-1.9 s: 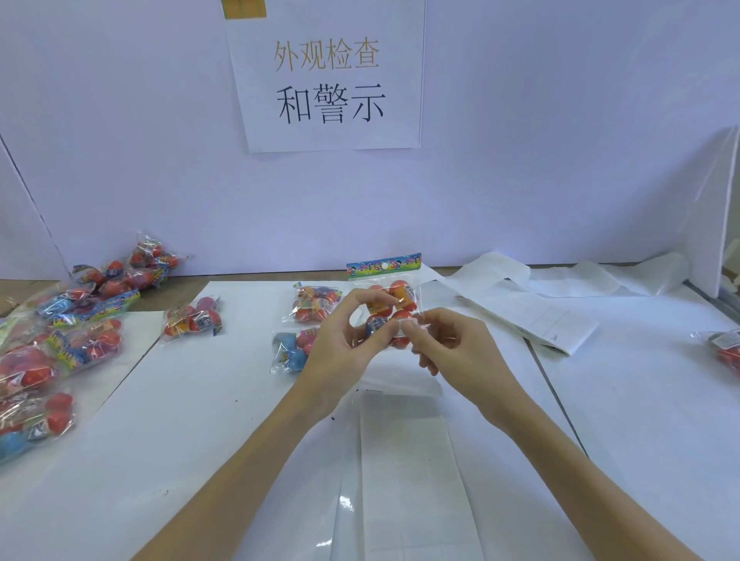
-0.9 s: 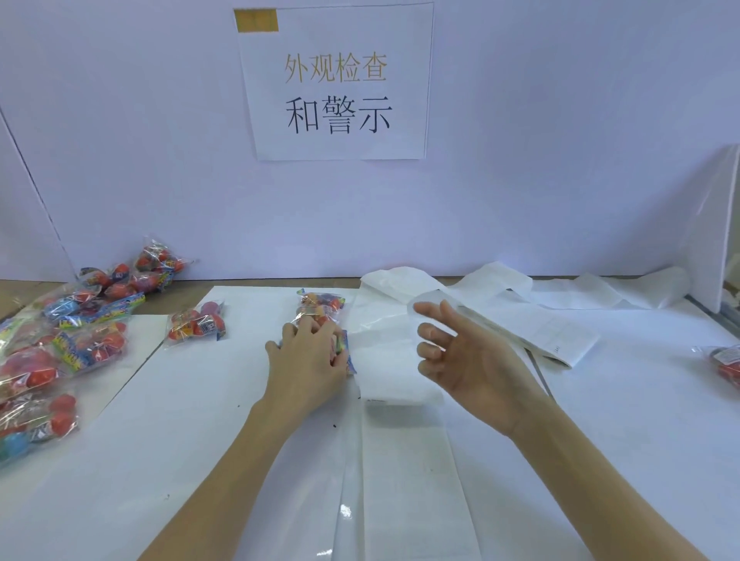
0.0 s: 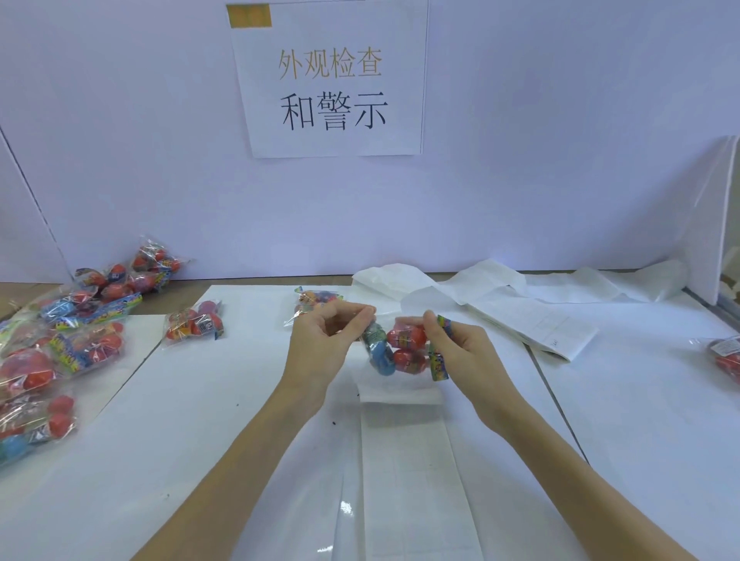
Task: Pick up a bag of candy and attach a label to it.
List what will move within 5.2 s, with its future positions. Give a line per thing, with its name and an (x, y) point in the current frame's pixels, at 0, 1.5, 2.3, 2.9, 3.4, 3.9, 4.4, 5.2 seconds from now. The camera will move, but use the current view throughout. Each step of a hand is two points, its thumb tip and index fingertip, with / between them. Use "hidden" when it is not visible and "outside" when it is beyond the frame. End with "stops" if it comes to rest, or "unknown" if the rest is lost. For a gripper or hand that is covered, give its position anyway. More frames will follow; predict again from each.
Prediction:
clear bag of blue and red candy eggs: (404, 348) (403, 348) (409, 364) (400, 335) (418, 336) (413, 335) (420, 323) (402, 312)
left hand: (367, 311)/(370, 309) (377, 307)/(389, 326) (400, 323)/(409, 322) (366, 307)/(372, 314) (381, 305)/(392, 321) (368, 303)/(393, 297) (386, 326)/(389, 316) (392, 318)/(385, 282)
right hand: (427, 308)/(399, 326) (444, 298)/(409, 318) (424, 307)/(408, 333) (427, 310)/(412, 310) (432, 304)/(419, 324) (438, 306)/(441, 346) (431, 319)/(439, 284) (416, 329)/(424, 306)

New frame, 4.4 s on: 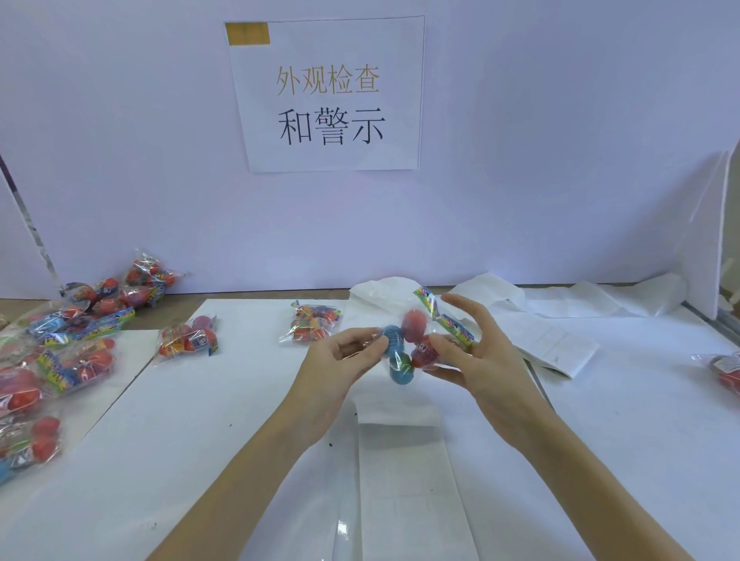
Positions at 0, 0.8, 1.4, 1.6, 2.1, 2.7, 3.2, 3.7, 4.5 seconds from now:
clear bag of blue and red candy eggs: (419, 341) (399, 330) (361, 313) (380, 318) (387, 332) (389, 335) (371, 332) (371, 318) (382, 321)
long white label sheet: (410, 478) (410, 478) (409, 477) (415, 466) (423, 471) (423, 471) (423, 461) (427, 495) (427, 495)
small white warning label: hidden hidden hidden hidden hidden hidden (400, 331) (415, 332) (397, 349)
left hand: (384, 343)/(386, 332) (389, 336)/(383, 298) (370, 325)/(378, 328) (401, 355)/(395, 341) (399, 352)/(394, 363) (380, 340)/(394, 359) (390, 364)/(388, 353) (385, 345)/(383, 312) (389, 343)/(383, 322)
right hand: (430, 336)/(438, 300) (415, 346)/(422, 322) (406, 389)/(412, 377) (418, 358)/(426, 367) (415, 354)/(405, 338) (408, 363)/(400, 354) (422, 335)/(419, 332) (430, 337)/(423, 311) (419, 341)/(436, 303)

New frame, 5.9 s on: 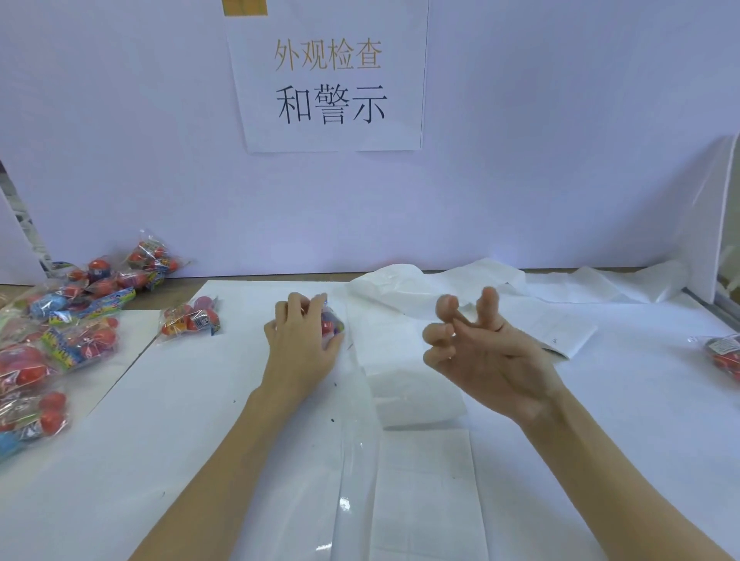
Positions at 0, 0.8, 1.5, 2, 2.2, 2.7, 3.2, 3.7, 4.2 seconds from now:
clear bag of red and orange candy eggs: (324, 323) (398, 338) (404, 334) (387, 315) (408, 340) (382, 326) (400, 324) (406, 350) (400, 331)
left hand: (337, 334)/(326, 306) (394, 314)/(389, 315) (366, 308)/(382, 304) (352, 303)/(363, 302) (366, 302)/(375, 308) (352, 293)/(360, 299) (362, 296)/(365, 288) (381, 297)/(385, 306) (376, 307)/(378, 294)
right hand: (443, 320)/(466, 280) (407, 319)/(400, 311) (416, 319)/(415, 322) (410, 320)/(407, 317) (414, 312)/(408, 321) (415, 313)/(399, 313) (437, 303)/(423, 320) (437, 303)/(415, 329) (422, 309)/(412, 329)

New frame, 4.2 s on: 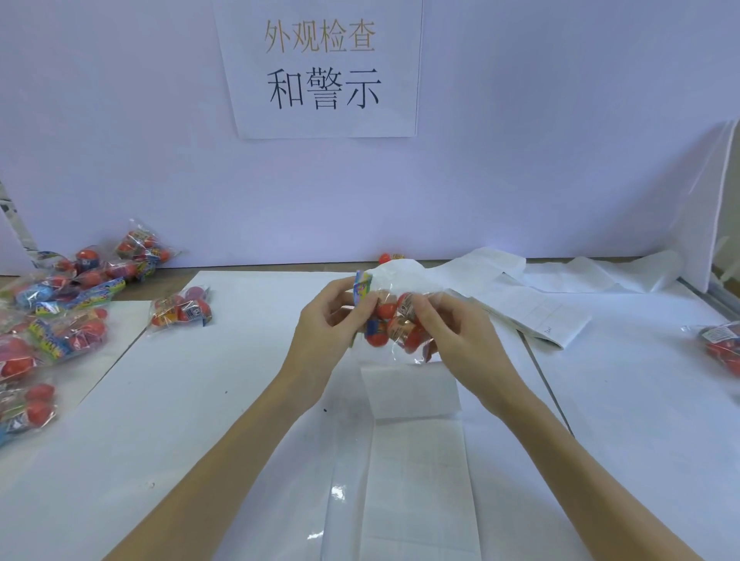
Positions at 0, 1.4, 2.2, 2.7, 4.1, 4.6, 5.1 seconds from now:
clear bag of red and orange candy eggs: (393, 320) (365, 311) (347, 304) (369, 304) (365, 303) (359, 304) (359, 302)
long white label sheet: (417, 458) (417, 458) (418, 453) (418, 439) (400, 427) stops
small white warning label: hidden hidden hidden hidden hidden (406, 317) (419, 296)
left hand: (370, 296)/(372, 283) (341, 282)/(349, 285) (354, 297)/(352, 293) (370, 305)/(388, 296) (387, 319)/(383, 316) (375, 310)/(377, 313) (367, 300)/(373, 311)
right hand: (416, 298)/(406, 318) (397, 327)/(399, 329) (395, 390)/(388, 356) (414, 314)/(417, 313) (425, 322)/(416, 322) (416, 322)/(404, 304) (433, 295)/(427, 291)

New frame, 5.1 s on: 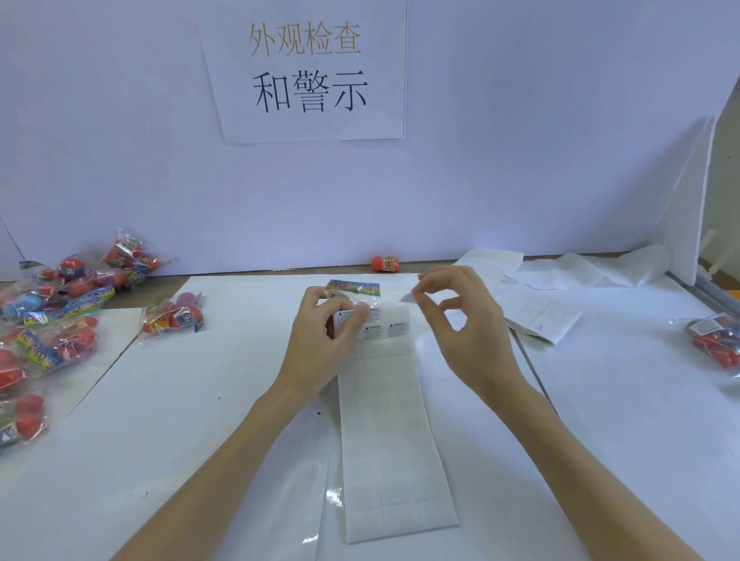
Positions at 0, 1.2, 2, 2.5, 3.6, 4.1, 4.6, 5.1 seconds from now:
clear bag of red and orange candy eggs: (350, 304) (364, 299) (390, 305) hidden hidden hidden hidden hidden
clear bag of red and pink candy eggs: (172, 316) (172, 316) (172, 316) (172, 316) (385, 322) (378, 332) stops
small white warning label: (409, 297) (389, 322) hidden hidden hidden hidden hidden hidden
left hand: (358, 302)/(365, 313) (383, 317)/(378, 287) (348, 291)/(363, 260) (263, 312)/(238, 283) (369, 299)/(382, 300) (343, 295)/(363, 311) (336, 286)/(346, 292) (346, 293)/(355, 302)
right hand: (423, 295)/(417, 291) (398, 319)/(408, 266) (416, 294)/(406, 319) (418, 309)/(395, 267) (393, 303)/(382, 307) (414, 298)/(387, 313) (395, 306)/(391, 315) (388, 311)/(377, 319)

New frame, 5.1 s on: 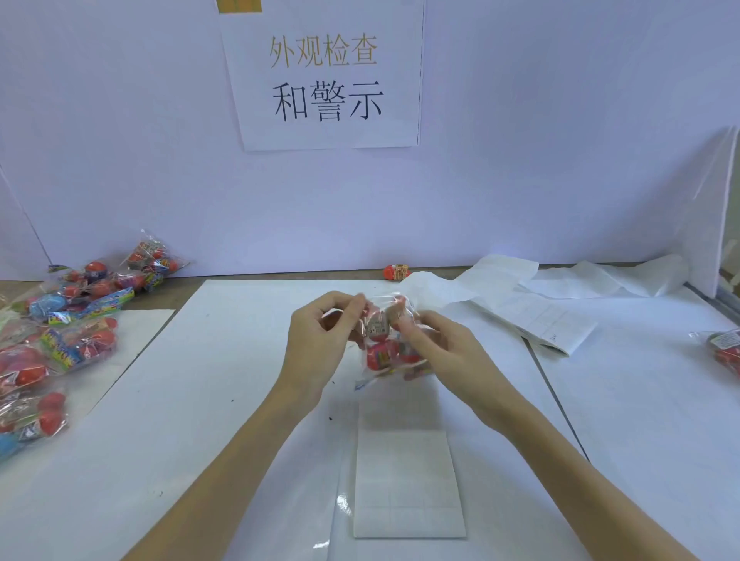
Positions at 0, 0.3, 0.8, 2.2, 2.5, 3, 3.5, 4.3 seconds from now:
clear bag of red and pink candy eggs: (390, 341) (391, 355) (379, 328) (386, 322) (400, 314) (429, 320) (350, 290) (374, 313)
left hand: (359, 300)/(368, 308) (374, 303)/(379, 325) (341, 282)/(360, 297) (342, 296)/(347, 299) (360, 297)/(361, 299) (413, 352)/(417, 315) (351, 298)/(361, 272) (385, 322)/(393, 328)
right hand: (401, 318)/(390, 326) (398, 323)/(396, 356) (400, 345)/(383, 354) (415, 323)/(420, 332) (429, 310)/(438, 317) (425, 305)/(409, 305) (444, 307)/(431, 301) (412, 333)/(403, 325)

